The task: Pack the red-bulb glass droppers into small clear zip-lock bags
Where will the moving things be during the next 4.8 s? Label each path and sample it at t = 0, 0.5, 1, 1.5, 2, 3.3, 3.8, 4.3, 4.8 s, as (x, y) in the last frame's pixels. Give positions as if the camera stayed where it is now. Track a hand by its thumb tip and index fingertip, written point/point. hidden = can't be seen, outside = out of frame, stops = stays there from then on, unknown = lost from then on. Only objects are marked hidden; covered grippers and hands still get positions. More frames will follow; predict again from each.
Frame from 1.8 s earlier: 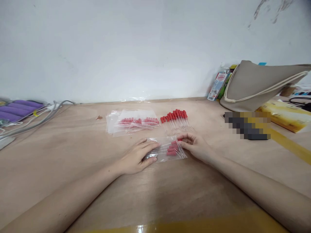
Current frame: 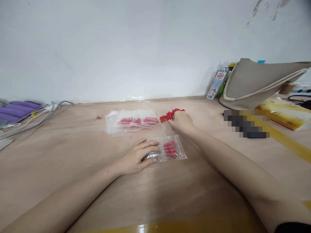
clear zip-lock bag: (166, 149) (166, 149) (164, 145) (164, 145) (165, 146) (165, 148) (168, 146) (204, 113) (198, 121)
red-bulb glass dropper: hidden (175, 114) (190, 128) (186, 133) (176, 142) hidden hidden hidden hidden
left hand: (156, 159)/(161, 151) (156, 159)/(161, 150) (155, 159)/(162, 145) (155, 159)/(162, 146) (155, 159)/(162, 145) (155, 161)/(164, 148) (155, 157)/(161, 141) (109, 122)/(105, 120) (109, 123)/(106, 126)
right hand: (171, 120)/(172, 121) (174, 114)/(176, 119) (186, 128)/(196, 118) (186, 130)/(192, 126) (180, 142)/(180, 141) (173, 139)/(177, 139) (176, 136)/(177, 138) (213, 113)/(217, 113) (201, 117)/(208, 118)

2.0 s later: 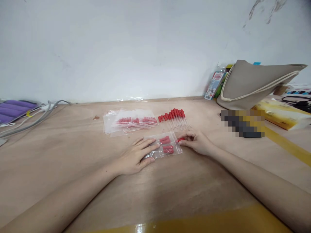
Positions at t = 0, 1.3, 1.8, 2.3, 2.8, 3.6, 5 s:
clear zip-lock bag: (163, 145) (163, 147) (166, 145) (201, 113) (196, 121) (199, 120) (199, 120)
clear zip-lock bag: hidden hidden hidden (113, 120) (113, 120) (158, 153) (163, 153)
left hand: (154, 159)/(160, 145) (154, 161)/(163, 147) (153, 157)/(160, 141) (107, 122)/(103, 120) (107, 123)/(104, 126) (144, 141)/(144, 138) (157, 168)/(165, 153)
right hand: (179, 142)/(179, 140) (172, 139)/(176, 138) (174, 136)/(175, 137) (210, 113)/(214, 113) (199, 118)/(206, 118) (180, 119)/(180, 118) (191, 128)/(197, 124)

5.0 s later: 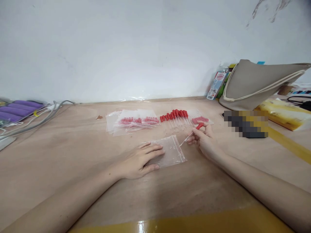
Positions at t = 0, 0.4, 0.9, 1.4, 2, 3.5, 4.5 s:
red-bulb glass dropper: (192, 134) (179, 141) (175, 149) (169, 154) (169, 152) (169, 156) (169, 155)
red-bulb glass dropper: hidden hidden hidden hidden hidden (185, 113) (181, 145)
left hand: (158, 167)/(166, 153) (158, 167)/(167, 150) (158, 166)/(166, 149) (158, 162)/(164, 152) (158, 162)/(164, 151) (157, 160)/(165, 155) (156, 160)/(163, 144)
right hand: (192, 128)/(198, 124) (185, 136)/(186, 135) (181, 152)/(179, 149) (183, 153)/(175, 153) (178, 148)/(185, 149) (183, 113)/(184, 105) (187, 148)/(186, 146)

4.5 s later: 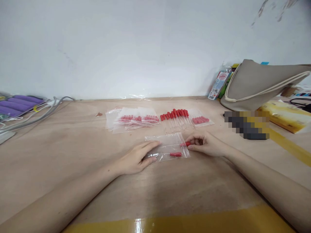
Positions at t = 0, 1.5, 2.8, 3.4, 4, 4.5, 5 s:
red-bulb glass dropper: (180, 145) (167, 151) (166, 152) (166, 151) (166, 152) (166, 152) hidden
red-bulb glass dropper: hidden (181, 117) (172, 147) (165, 148) (165, 149) (165, 148) hidden
red-bulb glass dropper: hidden hidden hidden hidden (181, 118) (192, 130) (175, 140)
left hand: (155, 158)/(162, 143) (155, 157)/(155, 154) (156, 159)/(160, 146) (156, 159)/(157, 152) (156, 160)/(155, 154) stops
right hand: (186, 148)/(185, 146) (175, 118)/(176, 115) (180, 148)/(180, 147) (180, 123)/(181, 122) (176, 118)/(177, 116) (188, 128)/(195, 117) (182, 137)/(184, 136)

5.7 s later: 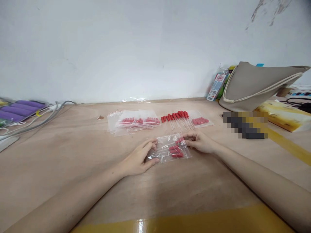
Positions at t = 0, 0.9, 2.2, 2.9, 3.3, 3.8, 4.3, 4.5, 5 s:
clear zip-lock bag: (169, 148) (169, 148) (168, 147) (167, 148) (170, 147) (167, 115) (149, 118) stops
red-bulb glass dropper: (173, 143) (166, 146) (163, 143) (163, 142) hidden hidden hidden hidden hidden
red-bulb glass dropper: hidden (176, 121) (183, 134) (167, 145) hidden hidden hidden hidden hidden
left hand: (157, 160)/(157, 153) (158, 160)/(162, 151) (157, 159)/(163, 147) (157, 159)/(162, 145) (157, 158)/(163, 144) (118, 123)/(117, 119) (114, 127)/(115, 128) (113, 127)/(114, 128) (113, 126)/(108, 125)
right hand: (180, 142)/(178, 142) (174, 122)/(176, 125) (187, 129)/(190, 126) (178, 140)/(174, 143) (178, 141)/(179, 142) (175, 112)/(177, 110) (156, 123)/(160, 125) (168, 123)/(171, 126) (173, 123)/(173, 123)

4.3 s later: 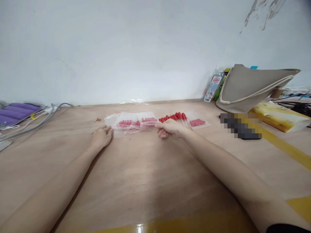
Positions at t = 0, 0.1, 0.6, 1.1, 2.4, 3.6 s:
clear zip-lock bag: (114, 123) (113, 122) (113, 122) (97, 112) (166, 160) (169, 155)
red-bulb glass dropper: hidden hidden hidden (174, 117) (185, 141) (175, 155)
left hand: (112, 129)/(113, 130) (111, 129)/(112, 130) (111, 129)/(106, 127) (80, 119)/(85, 114) (159, 174)/(167, 158) (158, 171)/(165, 156)
right hand: (154, 125)/(158, 127) (166, 125)/(169, 128) (171, 125)/(171, 125) (173, 117)/(175, 121) (185, 135)/(192, 132) (184, 149)/(189, 147)

